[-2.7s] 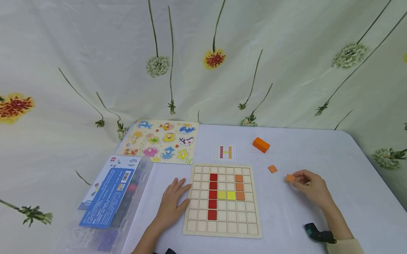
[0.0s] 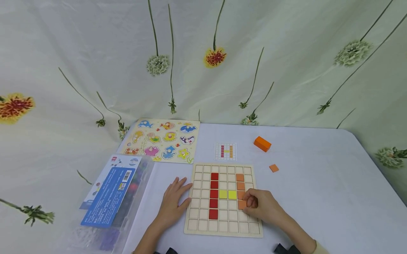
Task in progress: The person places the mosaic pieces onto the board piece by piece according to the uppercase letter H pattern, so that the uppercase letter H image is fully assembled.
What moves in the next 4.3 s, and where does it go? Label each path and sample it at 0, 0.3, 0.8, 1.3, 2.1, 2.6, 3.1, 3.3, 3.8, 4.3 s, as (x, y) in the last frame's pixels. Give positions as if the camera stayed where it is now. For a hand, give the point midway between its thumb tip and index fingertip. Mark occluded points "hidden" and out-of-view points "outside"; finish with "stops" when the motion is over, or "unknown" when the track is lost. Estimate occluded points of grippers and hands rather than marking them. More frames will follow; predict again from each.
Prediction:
orange square mosaic tile: (274, 168) (274, 168) (274, 168) (274, 168) (274, 168) (273, 168) (276, 169) (276, 169) (270, 183) (253, 203)
right hand: (236, 206) (236, 204) (253, 175) (265, 163) (267, 168) (267, 170) (270, 170) (270, 171) (263, 184) (248, 205)

